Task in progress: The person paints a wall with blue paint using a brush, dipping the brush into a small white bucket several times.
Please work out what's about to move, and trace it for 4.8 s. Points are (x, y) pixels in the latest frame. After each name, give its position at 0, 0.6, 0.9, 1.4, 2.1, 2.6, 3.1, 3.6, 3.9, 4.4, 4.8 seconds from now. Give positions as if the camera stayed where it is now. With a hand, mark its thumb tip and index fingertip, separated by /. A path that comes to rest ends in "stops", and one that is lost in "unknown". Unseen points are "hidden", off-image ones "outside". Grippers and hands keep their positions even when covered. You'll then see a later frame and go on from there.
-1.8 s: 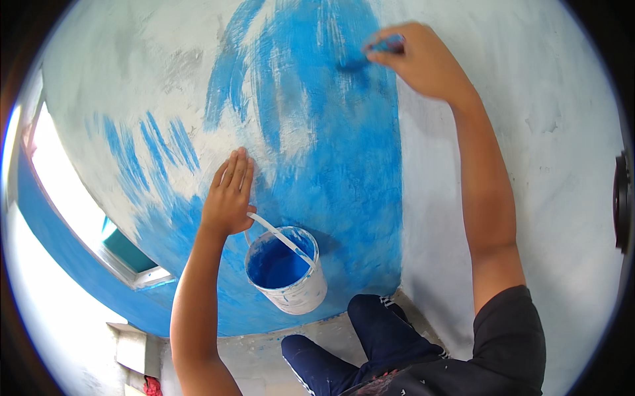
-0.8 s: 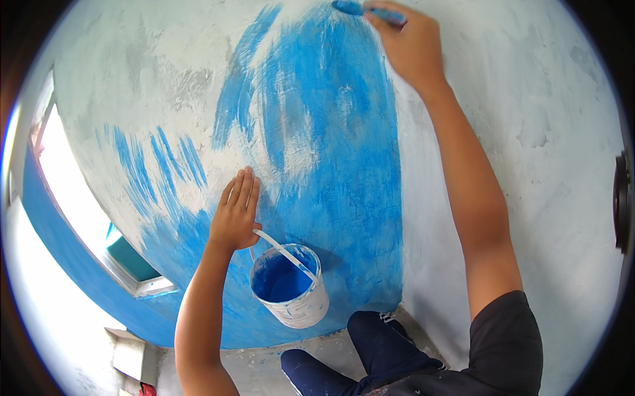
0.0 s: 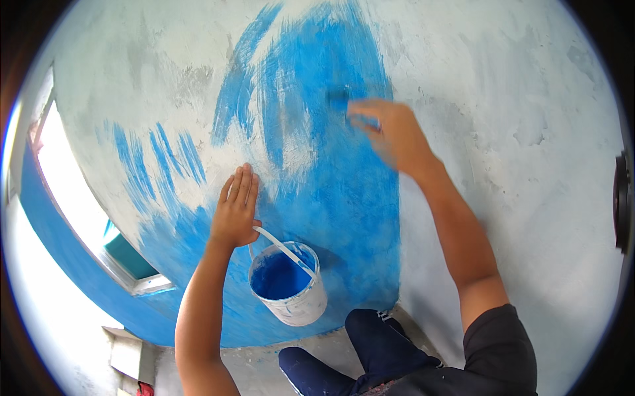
blue paintbrush: (352, 107) (358, 103) (360, 132) (347, 145) (365, 9) (313, 144) (373, 52) (379, 35) outside (403, 138) (392, 97)
right hand: (360, 122)/(350, 111) (370, 134)/(357, 119) (365, 136)/(359, 128) (356, 167)/(347, 156) (360, 24)/(359, 12) (314, 146)/(311, 140) (375, 64)/(370, 55) (374, 28)/(373, 23) outside (399, 142)/(394, 135) outside

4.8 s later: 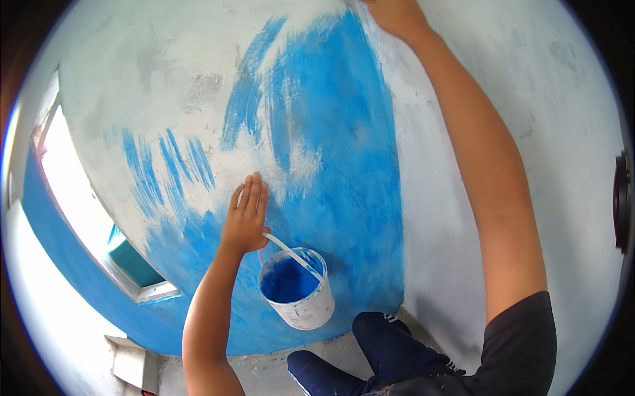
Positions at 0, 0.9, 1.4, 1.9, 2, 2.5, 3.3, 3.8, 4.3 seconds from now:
small white paint bucket: (297, 289) (300, 288) (299, 289) (304, 288) (302, 289) (305, 308) (306, 333) stops
blue paintbrush: (388, 103) (346, 8) (322, 184) (329, 149) (330, 181) (331, 157) (332, 177) (322, 195) (328, 159)
right hand: (352, 7)/(351, 4) (348, 19)/(344, 11) (329, 181)/(325, 175) (340, 166)/(331, 154) (335, 194)/(328, 183) (337, 173)/(335, 164) (335, 182)/(332, 174) (328, 207)/(323, 200) (329, 178)/(323, 170)

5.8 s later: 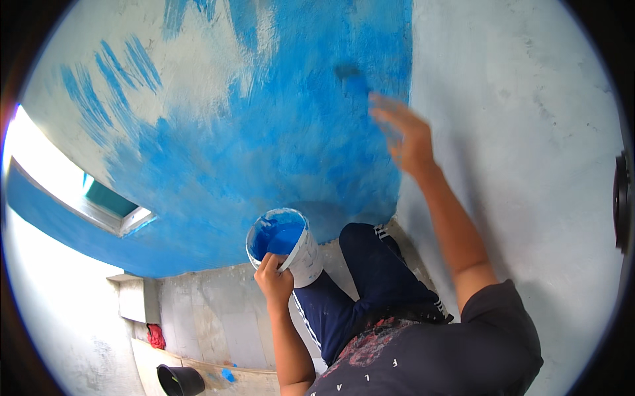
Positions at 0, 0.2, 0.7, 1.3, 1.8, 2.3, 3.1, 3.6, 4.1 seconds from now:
blue paintbrush: (363, 93) (371, 162) (390, 108) (415, 65) (405, 149) (372, 24) outside (286, 111) (276, 2)
right hand: (381, 124)/(371, 112) (384, 176)/(375, 167) (401, 141)/(393, 129) (421, 77)/(414, 61) (406, 161)/(402, 149) (376, 45)/(364, 30) (307, 5)/outside (278, 111)/(272, 105) (289, 41)/(276, 27)

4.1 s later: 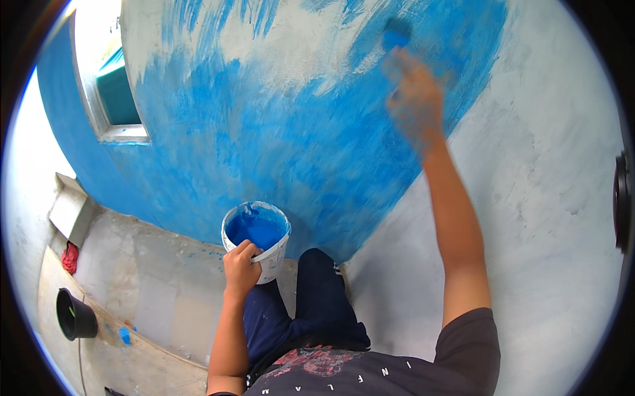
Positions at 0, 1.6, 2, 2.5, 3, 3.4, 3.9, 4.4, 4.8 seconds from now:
blue paintbrush: (398, 49) (333, 198) (305, 209) (277, 230) (280, 232) (286, 228) stops
left hand: (254, 255)/(258, 254) (259, 260)/(262, 260) (258, 272)/(261, 270) (262, 276)/(267, 269) (266, 275)/(269, 271) (263, 277)/(270, 271) (267, 273)/(272, 266) (261, 269)/(266, 264) (255, 264)/(257, 265)
right hand: (384, 81)/(384, 66) (333, 201)/(334, 194) (310, 206)/(309, 202) (276, 228)/(277, 226) (279, 230)/(281, 228) (286, 230)/(286, 225) stops

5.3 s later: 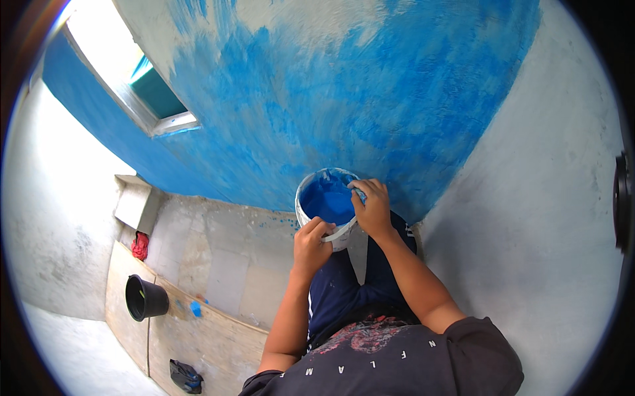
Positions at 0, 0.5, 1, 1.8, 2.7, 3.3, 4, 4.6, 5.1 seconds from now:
small white paint bucket: (329, 207) (333, 212) (327, 205) (303, 209) (324, 212) (322, 217) (323, 224) (307, 225) (298, 232)
blue paintbrush: (355, 190) (374, 171) (461, 23) outside outside outside outside hidden hidden
left hand: (325, 233)/(330, 230) (319, 204)/(327, 201) (286, 84)/(290, 88) (246, 97)/(247, 95) (280, 89)/(281, 86) (271, 90)/(271, 90) (273, 109)/(276, 109) (255, 123)/(259, 124) (239, 140)/(240, 140)
right hand: (354, 192)/(351, 185) (380, 171)/(384, 167) (461, 38)/(463, 20) (455, 14)/outside outside outside outside unknown

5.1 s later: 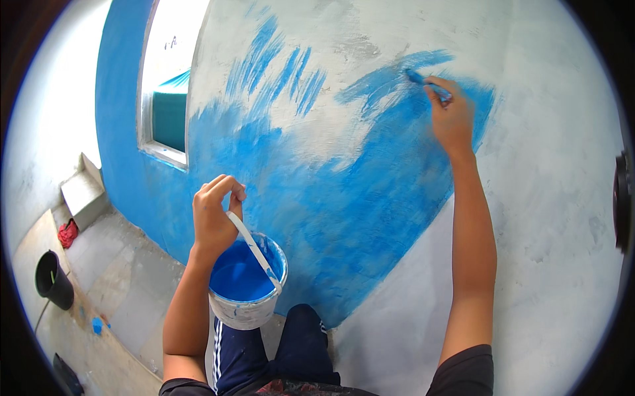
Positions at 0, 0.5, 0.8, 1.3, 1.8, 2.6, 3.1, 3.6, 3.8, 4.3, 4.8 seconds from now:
small white paint bucket: (247, 280) (230, 293) (230, 289) (242, 286) (242, 286) (243, 287) (243, 286) (239, 286) (248, 285) stops
blue paintbrush: (428, 85) (350, 149) (427, 83) (380, 110) (415, 94) (383, 121) (334, 182) (430, 116) (358, 171) (390, 144) (370, 157)
left hand: (233, 198)/(236, 198) (219, 221)/(220, 223) (224, 227)/(224, 229) (236, 225)/(238, 228) (236, 228)/(238, 230) (242, 231)/(244, 233) (248, 234)/(250, 235) (249, 244)/(252, 239) (256, 246)/(260, 241) (251, 245)/(254, 241) (248, 245)/(251, 242)
right hand: (419, 92)/(419, 85) (353, 148)/(351, 141) (417, 90)/(418, 81) (378, 113)/(380, 106) (410, 99)/(412, 92) (382, 122)/(383, 113) (328, 192)/(330, 187) (421, 124)/(424, 112) (363, 195)/(355, 178) (381, 161)/(382, 149) (367, 160)/(365, 156)

